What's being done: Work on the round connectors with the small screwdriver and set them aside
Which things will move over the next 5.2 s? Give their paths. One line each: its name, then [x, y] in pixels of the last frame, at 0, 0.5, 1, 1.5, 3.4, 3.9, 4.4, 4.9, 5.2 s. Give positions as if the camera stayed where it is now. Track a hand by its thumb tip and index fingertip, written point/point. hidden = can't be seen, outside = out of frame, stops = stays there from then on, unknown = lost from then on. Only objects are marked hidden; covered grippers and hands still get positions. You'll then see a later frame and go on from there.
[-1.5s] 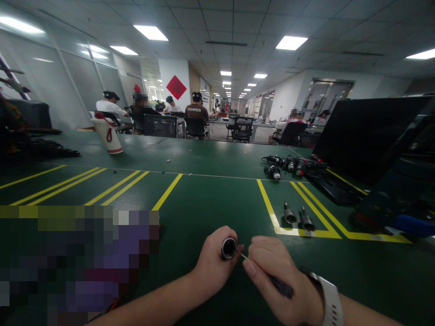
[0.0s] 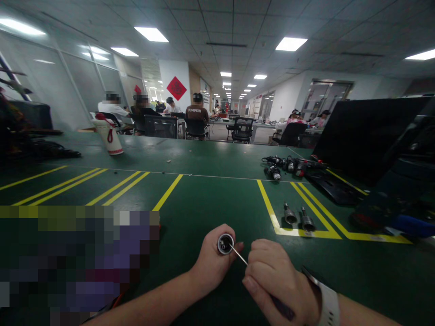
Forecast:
small purple-handled screwdriver: [263, 285] [268, 265] [242, 245] [329, 216] hidden [299, 314] [309, 295] [332, 317] [315, 307]
round metal connector: [225, 244] [227, 244] [233, 247] [310, 207] [336, 216] stops
round metal connector: [290, 216] [290, 216] [290, 216] [290, 216] hidden [269, 322] [272, 300] [264, 280] [265, 279]
left hand: [243, 246]/[233, 249] [244, 248]/[237, 246] [240, 258]/[244, 225] [239, 249]/[239, 219] unknown
right hand: [250, 279]/[252, 297] [254, 263]/[255, 277] [239, 259]/[231, 248] [315, 217]/[317, 213] unknown

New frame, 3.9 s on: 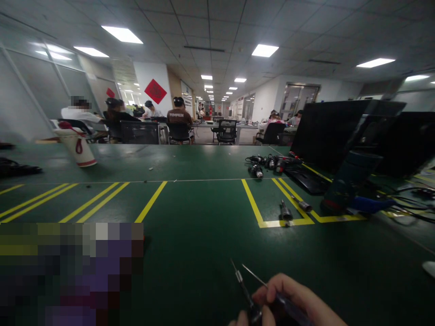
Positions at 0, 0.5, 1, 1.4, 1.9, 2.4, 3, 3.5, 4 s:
small purple-handled screwdriver: [277, 295] [285, 278] [303, 292] [291, 287] [307, 274] [286, 304] [298, 320] outside outside
round metal connector: [252, 308] [255, 289] [247, 272] [247, 271] [245, 268] [240, 273] [237, 269] [232, 261] [217, 236]
right hand: outside/[266, 307] [279, 281]/[270, 278] [291, 291]/[295, 313] [281, 279]/[284, 296] [293, 274]/[285, 279] [274, 297]/[265, 302] outside unknown

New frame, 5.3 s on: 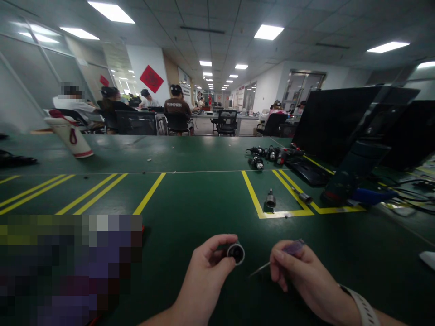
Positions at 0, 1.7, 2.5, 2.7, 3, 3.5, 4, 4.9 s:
small purple-handled screwdriver: [280, 256] [279, 289] [278, 255] [278, 256] [281, 256] [290, 252] [283, 295] [273, 298]
round metal connector: [235, 254] [238, 263] [245, 266] [244, 265] [242, 266] [242, 256] [243, 261] [244, 266]
left hand: [236, 259]/[239, 239] [240, 257]/[244, 251] [250, 265]/[250, 258] [251, 265]/[248, 259] [248, 265]/[246, 258] [245, 264]/[246, 238] [245, 264]/[249, 243] [242, 264]/[252, 248]
right hand: [273, 251]/[273, 264] [279, 302]/[275, 312] [266, 249]/[273, 265] [264, 251]/[271, 267] [265, 252]/[268, 267] [281, 247]/[281, 264] [269, 287]/[261, 294] [264, 296]/[257, 305]

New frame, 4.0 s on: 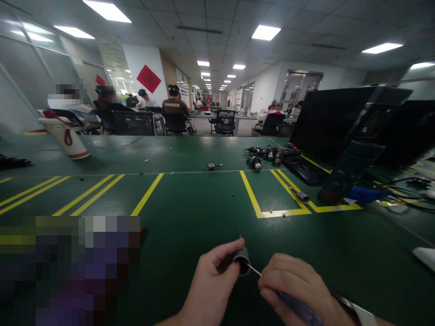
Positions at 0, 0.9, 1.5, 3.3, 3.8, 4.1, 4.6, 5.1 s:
small purple-handled screwdriver: [280, 293] [270, 297] [266, 294] hidden [263, 294] [253, 272] [241, 247] [266, 186]
round metal connector: [241, 261] [242, 267] [242, 266] [242, 266] [241, 270] [240, 269] [231, 249] hidden
left hand: [243, 264]/[246, 243] [240, 264]/[250, 247] [240, 266]/[250, 246] [237, 265]/[249, 249] [236, 266]/[248, 251] [237, 266]/[248, 252] [242, 251]/[233, 220] [229, 241]/[230, 222]
right hand: [266, 286]/[258, 293] [262, 295]/[255, 304] [263, 301]/[255, 307] unknown

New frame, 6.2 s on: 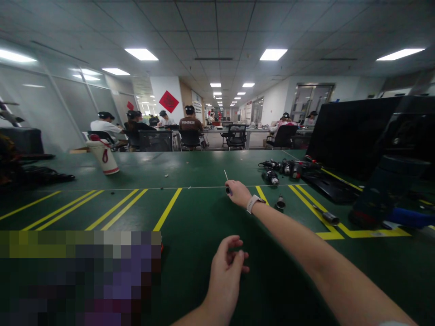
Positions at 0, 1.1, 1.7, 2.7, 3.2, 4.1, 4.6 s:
small purple-handled screwdriver: [228, 183] [258, 209] [279, 301] [324, 292] [314, 286] outside outside
round metal connector: [228, 189] [249, 273] [247, 270] [273, 275] [276, 280] [273, 294] [274, 294]
left hand: [240, 249]/[241, 238] [234, 242]/[240, 237] [226, 241]/[229, 240] [259, 264]/[261, 252] [265, 271]/[264, 254] [267, 287]/[268, 273] [268, 289]/[270, 275]
right hand: [223, 191]/[222, 186] [252, 219]/[250, 209] outside/[268, 309] [301, 290]/[310, 315] [296, 280]/[305, 299] outside outside

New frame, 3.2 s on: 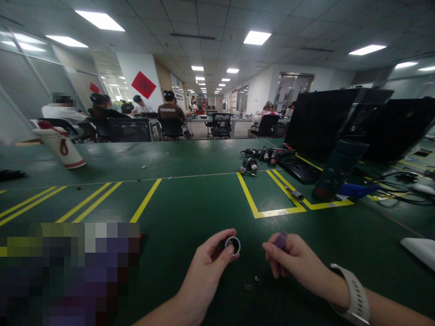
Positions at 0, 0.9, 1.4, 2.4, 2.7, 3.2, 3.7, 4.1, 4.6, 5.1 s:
small purple-handled screwdriver: [275, 250] [271, 288] [270, 295] [278, 267] [273, 271] [272, 246] [272, 286] [267, 295] [279, 268] [264, 263]
round metal connector: [232, 245] [231, 257] [231, 258] [228, 250] [228, 251] [229, 249] [230, 255] [232, 257] [229, 252] [230, 251]
left hand: [235, 244]/[236, 231] [236, 257]/[238, 246] [237, 258]/[239, 247] [230, 252]/[234, 237] [230, 253]/[234, 237] [231, 255]/[234, 235] [236, 254]/[238, 243] [237, 253]/[240, 244] [234, 251]/[237, 239] [225, 246]/[232, 237]
right hand: [261, 247]/[267, 261] [261, 294]/[247, 291] [260, 299]/[247, 299] [262, 261]/[270, 286] [257, 268]/[265, 290] [268, 239]/[265, 253] [262, 290]/[250, 287] [259, 297]/[246, 297] [262, 265]/[267, 289] [255, 249]/[258, 269]

